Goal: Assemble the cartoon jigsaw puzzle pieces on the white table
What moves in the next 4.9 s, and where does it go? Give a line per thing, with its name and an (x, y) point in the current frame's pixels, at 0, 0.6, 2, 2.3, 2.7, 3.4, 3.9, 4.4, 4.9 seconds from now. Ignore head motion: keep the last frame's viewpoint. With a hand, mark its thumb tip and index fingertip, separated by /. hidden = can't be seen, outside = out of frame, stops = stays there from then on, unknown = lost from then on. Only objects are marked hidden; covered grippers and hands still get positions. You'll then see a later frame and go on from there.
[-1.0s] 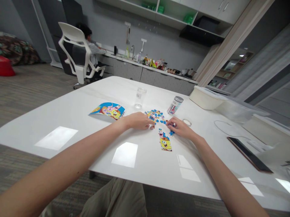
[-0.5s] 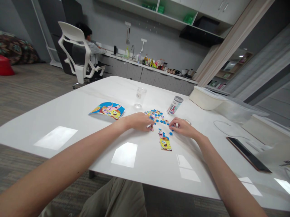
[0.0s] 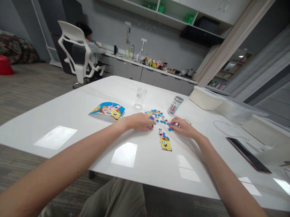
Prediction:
pink puzzle piece: (151, 128) hidden (146, 133) (150, 131) stops
left hand: (150, 127)/(150, 127) (149, 127)/(151, 125) (145, 132)/(144, 126) (149, 131)/(150, 131) (150, 132)/(151, 132) (151, 131)/(151, 130) (145, 117)/(145, 114) (141, 116)/(139, 116) (150, 125)/(151, 116)
right hand: (170, 127)/(169, 127) (170, 127)/(168, 126) (173, 127)/(166, 126) (168, 128)/(163, 127) (167, 128)/(162, 128) (167, 126)/(164, 124) (168, 127)/(164, 125) (166, 126)/(161, 122) (164, 124)/(165, 118)

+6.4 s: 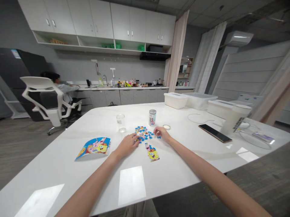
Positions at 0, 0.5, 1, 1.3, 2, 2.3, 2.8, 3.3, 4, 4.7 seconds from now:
left hand: (139, 141)/(140, 138) (141, 143)/(143, 139) (140, 143)/(140, 135) (141, 143)/(143, 138) (140, 143)/(144, 141) (139, 142)/(143, 138) (138, 140)/(138, 139) (137, 140)/(139, 138) (136, 139)/(137, 141) (128, 138)/(131, 140)
right hand: (156, 129)/(155, 134) (153, 132)/(151, 136) (148, 137)/(145, 134) (149, 136)/(146, 134) (150, 136)/(147, 135) (151, 136)/(148, 135) (151, 135)/(149, 133) (152, 137)/(147, 136) (150, 135)/(145, 137) (150, 137)/(145, 138)

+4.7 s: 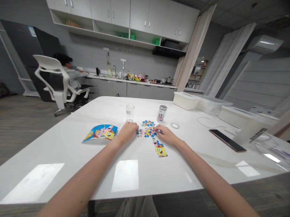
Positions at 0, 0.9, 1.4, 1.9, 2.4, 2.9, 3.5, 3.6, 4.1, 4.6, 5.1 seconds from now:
pink and blue puzzle piece: (140, 131) (140, 131) (141, 130) (140, 132) (143, 130) (147, 131) (149, 132) stops
left hand: (135, 129)/(137, 132) (135, 130)/(138, 132) (137, 131)/(139, 133) (140, 131)/(140, 133) (141, 133)/(144, 132) (146, 133)/(146, 132) (150, 134)/(149, 133) (151, 134)/(149, 132) (151, 135)/(149, 134) (151, 134)/(149, 136) (152, 133)/(148, 136)
right hand: (157, 132)/(152, 132) (156, 137)/(154, 140) (156, 138)/(155, 141) (155, 138)/(155, 140) (156, 137)/(154, 139) (154, 134)/(151, 133) (152, 135)/(151, 133) (152, 135)/(151, 133) (153, 135)/(151, 134) stops

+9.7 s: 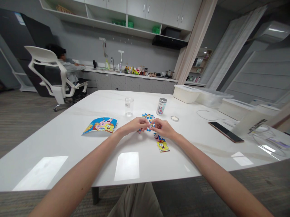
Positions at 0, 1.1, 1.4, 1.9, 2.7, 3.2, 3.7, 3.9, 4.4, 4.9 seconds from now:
pink and blue puzzle piece: (149, 125) (149, 124) (140, 123) (138, 123) hidden hidden hidden hidden hidden hidden
multicolored puzzle piece: (151, 127) (152, 124) (156, 121) (157, 121) hidden hidden hidden hidden hidden hidden
left hand: (152, 126)/(148, 128) (152, 127)/(153, 126) (140, 123)/(141, 124) (138, 124)/(138, 124) (138, 125)/(134, 128) (139, 127)/(137, 128) (139, 127)/(138, 129) (140, 128)/(138, 129) stops
right hand: (150, 129)/(151, 125) (153, 126)/(153, 127) (156, 122)/(156, 123) (158, 122)/(156, 122) (154, 128)/(151, 127) (153, 128)/(149, 128) (155, 127)/(152, 128) (155, 127)/(152, 129) (159, 124)/(154, 123) (160, 122)/(156, 122)

